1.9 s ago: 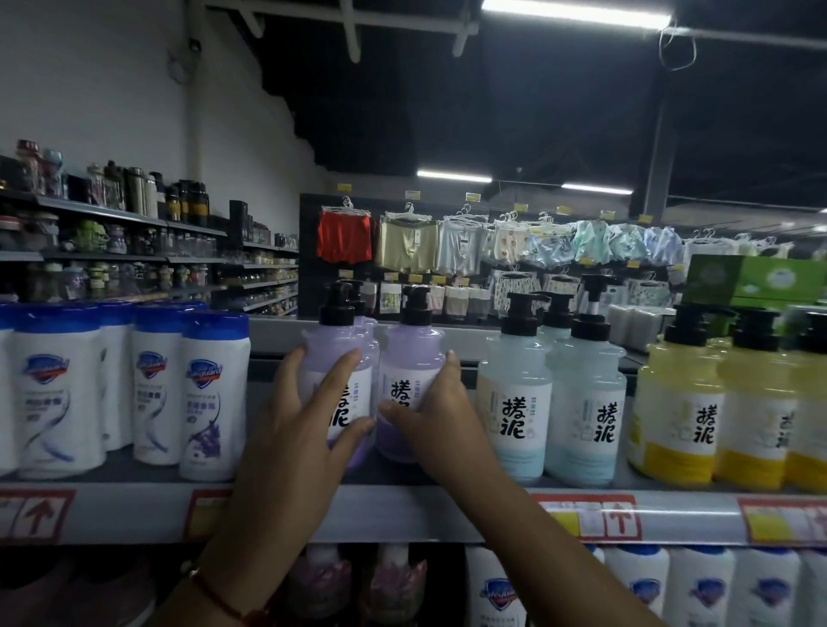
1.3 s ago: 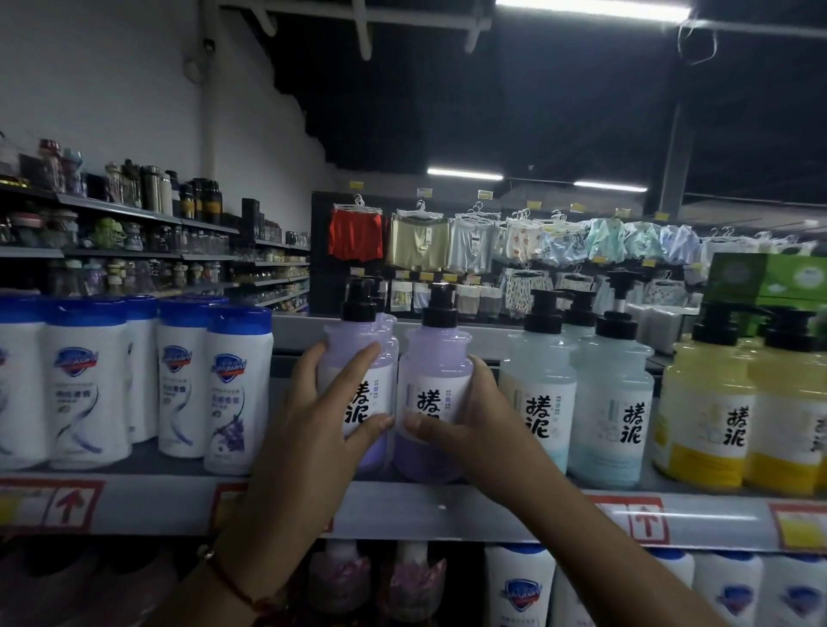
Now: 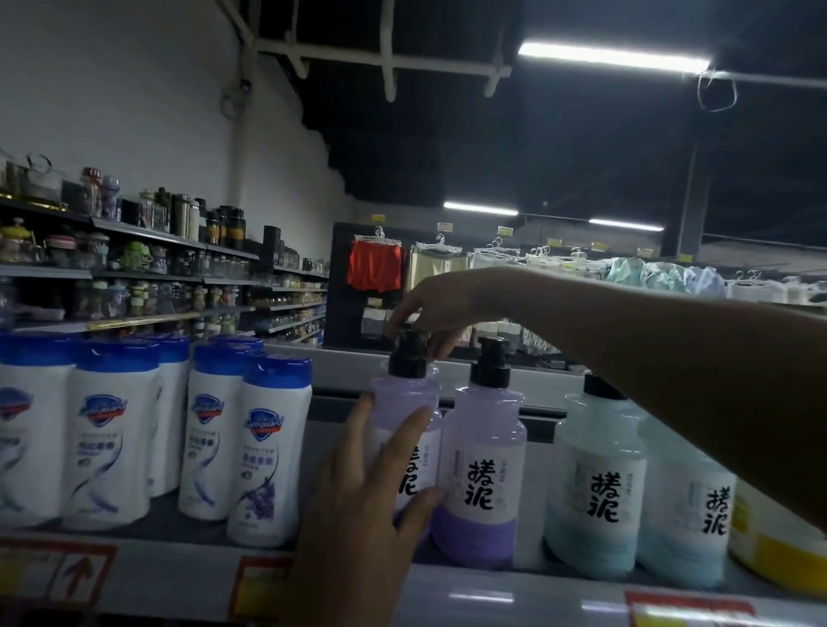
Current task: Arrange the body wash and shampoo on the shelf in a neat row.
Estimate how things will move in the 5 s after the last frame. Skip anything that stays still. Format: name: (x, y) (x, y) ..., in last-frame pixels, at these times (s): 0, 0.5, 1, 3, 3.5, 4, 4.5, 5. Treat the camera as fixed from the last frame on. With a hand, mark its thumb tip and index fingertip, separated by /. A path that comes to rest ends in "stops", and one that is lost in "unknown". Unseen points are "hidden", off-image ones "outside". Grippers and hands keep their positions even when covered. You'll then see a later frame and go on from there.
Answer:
purple pump bottle: (403, 394) (364, 394) (378, 383) (318, 428) stops
white Safeguard bottle with blue swirl: (212, 430) (212, 430) (212, 430) (212, 430) (200, 429) (167, 429) (120, 432) (104, 455)
left hand: (450, 503)/(430, 411) (446, 498)/(432, 409) (443, 497)/(429, 405) (51, 411)/(36, 329) (139, 392)/(152, 314) (136, 393)/(160, 314) (117, 373)/(156, 297) (210, 428)/(236, 316)
right hand: (418, 335)/(394, 332) (373, 331)/(358, 325) (402, 331)/(371, 326) (81, 518)/(107, 406) (213, 350)/(238, 331) (179, 360)/(215, 339) (164, 364)/(203, 319) (260, 384)/(272, 351)

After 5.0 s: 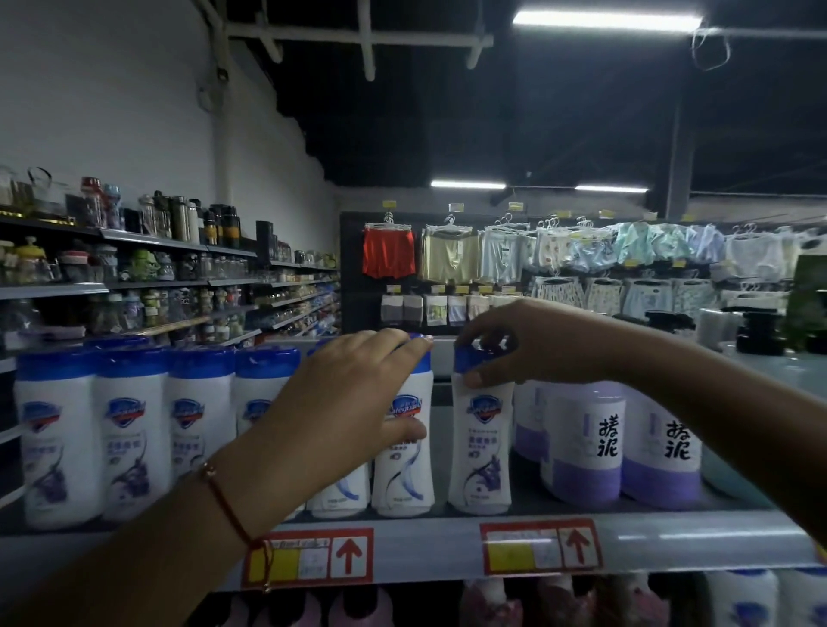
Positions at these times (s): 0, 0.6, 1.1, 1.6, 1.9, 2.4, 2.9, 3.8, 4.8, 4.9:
white Safeguard bottle with blue swirl: hidden hidden hidden hidden hidden (499, 408) (520, 422) (530, 429) (533, 441) (533, 441)
left hand: (439, 416)/(439, 313) (453, 405)/(441, 315) (487, 416)/(459, 343) (476, 433)/(454, 348) (477, 433)/(455, 344) (472, 433)/(450, 348) (473, 433)/(448, 349) (484, 422)/(458, 335) (337, 367)/(330, 331) (339, 367)/(332, 329)
right hand: (466, 373)/(453, 343) (452, 372)/(440, 345) (468, 296)/(450, 289) (405, 338)/(397, 336) (425, 338)/(416, 336) (482, 357)/(457, 345) (519, 371)/(486, 353) (522, 380)/(482, 345) (334, 334)/(334, 343) (332, 332)/(332, 343)

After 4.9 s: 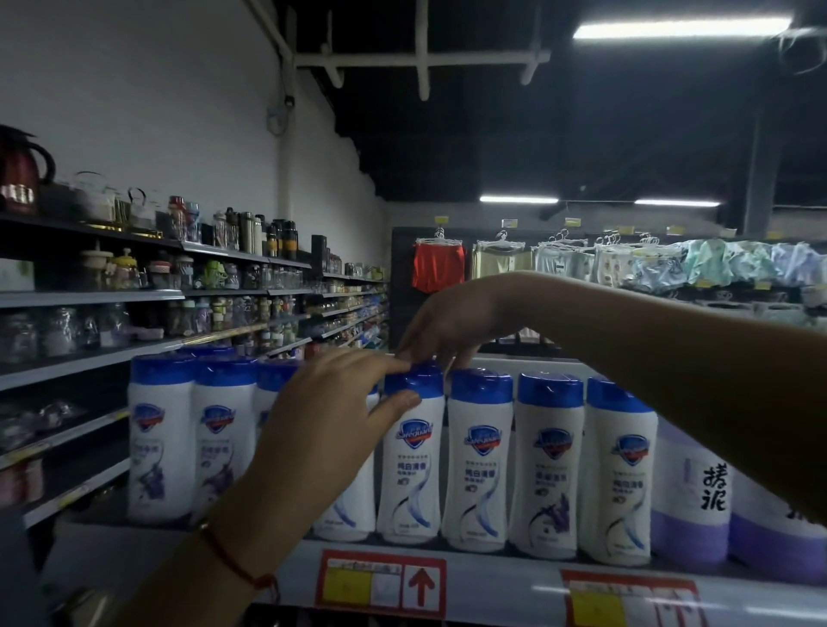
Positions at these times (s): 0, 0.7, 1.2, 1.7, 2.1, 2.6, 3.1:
left hand: (417, 389)/(409, 349) (415, 394)/(407, 358) (280, 350)/(286, 302) (229, 365)/(243, 354) (226, 362)/(239, 351) (148, 380)/(150, 330) (155, 400)/(165, 339)
right hand: (405, 351)/(401, 360) (395, 352)/(402, 370) (374, 317)/(391, 347) (263, 387)/(283, 358) (273, 385)/(281, 356) (207, 309)/(227, 311) (198, 350)/(213, 363)

